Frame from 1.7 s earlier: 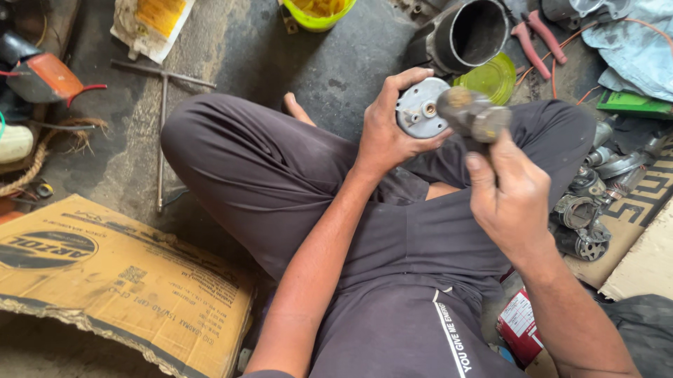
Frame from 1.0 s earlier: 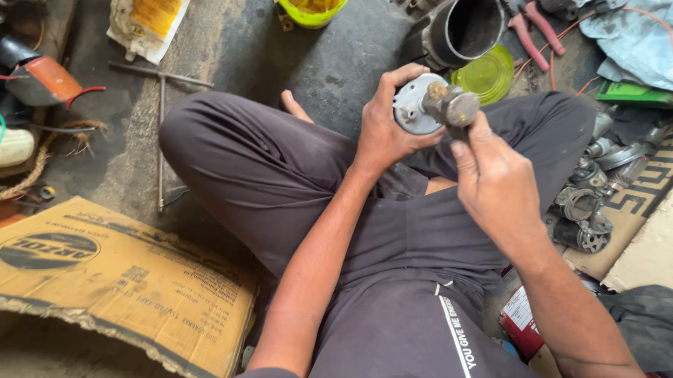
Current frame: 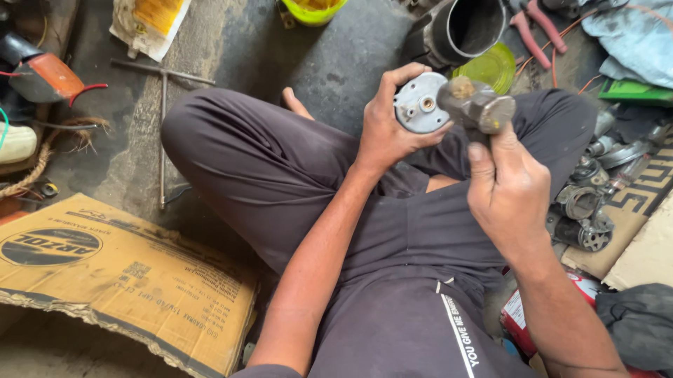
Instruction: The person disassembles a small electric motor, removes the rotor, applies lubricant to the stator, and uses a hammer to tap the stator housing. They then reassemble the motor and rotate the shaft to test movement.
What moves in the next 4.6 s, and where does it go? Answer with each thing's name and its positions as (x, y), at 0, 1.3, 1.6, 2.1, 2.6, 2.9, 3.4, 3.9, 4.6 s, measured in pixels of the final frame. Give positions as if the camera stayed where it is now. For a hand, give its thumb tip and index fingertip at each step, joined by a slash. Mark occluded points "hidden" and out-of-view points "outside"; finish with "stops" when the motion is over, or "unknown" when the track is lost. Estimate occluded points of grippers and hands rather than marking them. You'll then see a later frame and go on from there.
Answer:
hammer with wooden handle: (481, 128) (472, 133) (509, 130) (498, 131) (462, 136) (500, 135) (463, 137) stops
right hand: (466, 141)/(483, 107) (468, 145)/(483, 118) (484, 140)/(494, 122) (477, 143)/(490, 129) (467, 144)/(481, 114) (478, 148)/(490, 126) (467, 146)/(481, 121) (466, 147)/(480, 120) (470, 150)/(485, 126)

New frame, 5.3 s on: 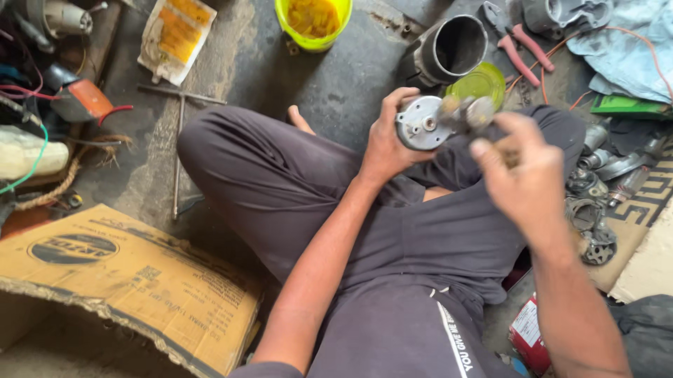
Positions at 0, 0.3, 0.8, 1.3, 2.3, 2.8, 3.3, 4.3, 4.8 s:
small motor assembly with round silver end cap: (423, 123) (420, 118) (414, 129) (444, 204) (435, 216) (459, 200) (453, 232) (448, 169) (439, 193)
hammer with wooden handle: (486, 133) (597, 88) (560, 88) stops
left hand: (436, 145)/(413, 96) (430, 131)/(415, 99) (429, 138)/(413, 113) (440, 215)/(451, 188) (432, 233)/(450, 202) (436, 236)/(458, 210) (433, 256)/(464, 221) (442, 184)/(445, 152) (429, 211)/(440, 184)
right hand: (478, 145)/(496, 123) (551, 70)/(575, 62) (530, 135)/(573, 123) (439, 224)/(438, 173) (431, 228)/(417, 190) (447, 226)/(478, 161) (444, 249)/(443, 196) (433, 175)/(476, 130) (445, 228)/(445, 173)

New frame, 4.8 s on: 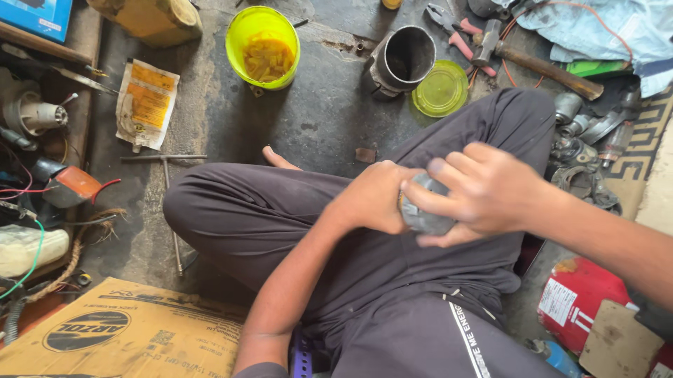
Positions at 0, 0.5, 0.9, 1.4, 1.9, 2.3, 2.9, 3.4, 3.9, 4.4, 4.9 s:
small motor assembly with round silver end cap: (421, 205) (417, 184) (413, 180) (414, 205) (422, 189) (418, 197) (417, 186) (419, 184) (413, 196) (412, 192) (412, 174)
left hand: (416, 223)/(422, 194) (416, 200)/(411, 169) (414, 200)/(409, 172) (415, 208)/(422, 184) (417, 199)/(418, 174) (415, 203)/(418, 184) (421, 200)/(414, 175) (417, 197)/(411, 166) (419, 200)/(414, 179) (415, 200)/(414, 174) (422, 195)/(410, 167)
right hand: (432, 239)/(418, 188) (421, 215)/(428, 156) (404, 199)/(431, 159) (450, 219)/(404, 189) (419, 205)/(453, 188) (451, 223)/(412, 180) (417, 208)/(438, 171) (406, 194)/(434, 166) (428, 221)/(420, 174) (425, 220)/(416, 160) (400, 196)/(440, 172)

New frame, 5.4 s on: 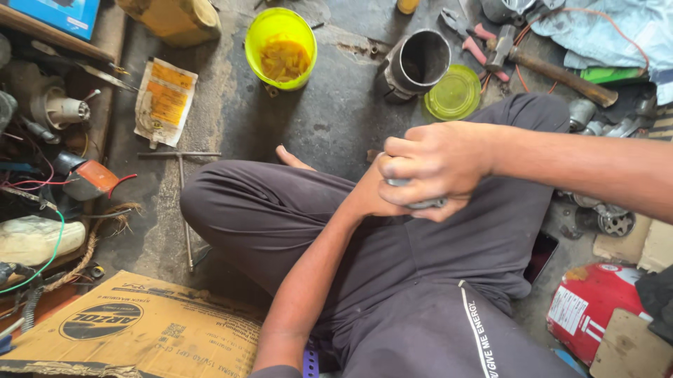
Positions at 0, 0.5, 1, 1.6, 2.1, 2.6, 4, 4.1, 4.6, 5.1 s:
small motor assembly with round silver end cap: (410, 191) (381, 137) (412, 119) (412, 140) (411, 105) (423, 105) (427, 138) (426, 137) (425, 124) (423, 112)
left hand: (432, 197)/(438, 166) (409, 152)/(400, 127) (434, 131)/(418, 117) (433, 143)/(422, 117) (421, 114)/(413, 84) (432, 117)/(417, 97) (432, 137)/(433, 107) (432, 138)/(434, 106) (436, 134)/(428, 108) (441, 127)/(425, 103)
right hand: (415, 212)/(391, 192) (369, 137)/(390, 113) (398, 121)/(414, 96) (404, 157)/(394, 120) (387, 131)/(420, 68) (401, 107)/(440, 88) (455, 155)/(404, 136) (448, 147)/(412, 129) (413, 132)/(446, 95) (410, 115)/(452, 91)

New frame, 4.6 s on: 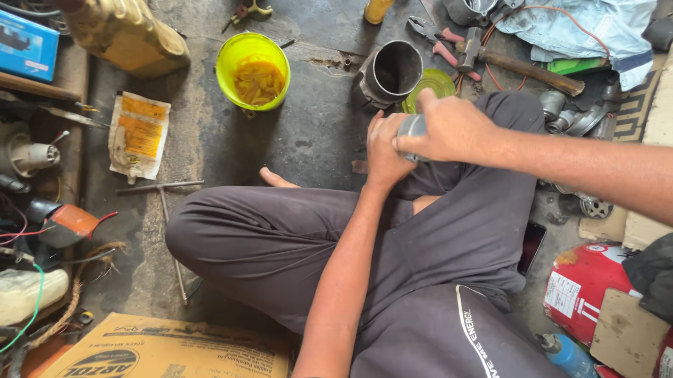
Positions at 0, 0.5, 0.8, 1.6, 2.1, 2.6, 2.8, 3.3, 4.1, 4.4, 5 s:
small motor assembly with round silver end cap: (410, 136) (407, 125) (423, 140) (388, 136) (400, 135) (389, 129) (391, 131) (392, 133) (396, 130) stops
hammer with wooden handle: (515, 67) (515, 67) (515, 67) (515, 67) (523, 68) (537, 97) (467, 141) (459, 142) (474, 135) (463, 142) (472, 138)
left hand: (421, 145)/(411, 121) (425, 137)/(407, 116) (426, 149)/(412, 120) (407, 138)/(386, 117) (415, 140)/(381, 92) (416, 140)/(377, 100) (419, 143)/(380, 103) (419, 146)/(380, 108) stops
right hand: (399, 145)/(426, 106) (395, 129)/(432, 102) (433, 171)/(417, 100) (391, 156)/(418, 113) (491, 65)/(499, 45) (521, 106)/(522, 91) (448, 141)/(453, 117) (439, 143)/(445, 124) (445, 137)/(453, 117) (442, 141)/(452, 122) (447, 138)/(458, 124)

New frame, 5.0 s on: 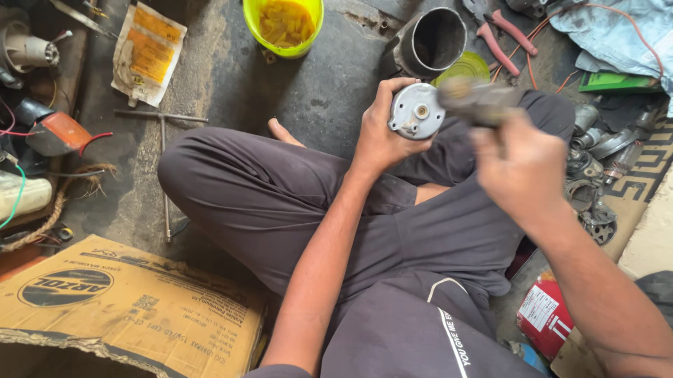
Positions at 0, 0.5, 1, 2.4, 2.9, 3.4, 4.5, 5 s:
small motor assembly with round silver end cap: (416, 111) (415, 113) (417, 113) (414, 113) (417, 118) (412, 113) (427, 126) (437, 121)
hammer with wooden handle: (497, 132) (471, 138) (487, 145) (489, 142) (484, 148) (482, 146) (558, 64) (558, 64)
light blue cloth rag: (620, 37) (620, 37) (620, 37) (620, 37) (620, 37) (620, 37) outside (644, 60)
left hand: (433, 136)/(410, 83) (435, 137)/(412, 83) (433, 138)/(410, 85) (431, 141)/(407, 86) (432, 140)/(409, 84) (433, 137)/(408, 82) (434, 129)/(428, 103) (437, 130)/(431, 100)
right hand: (469, 128)/(484, 116) (458, 135)/(473, 117) (460, 139)/(477, 123) (459, 139)/(477, 131) (459, 137)/(475, 124) (451, 131)/(471, 118) (633, 21)/outside (672, 96)/outside

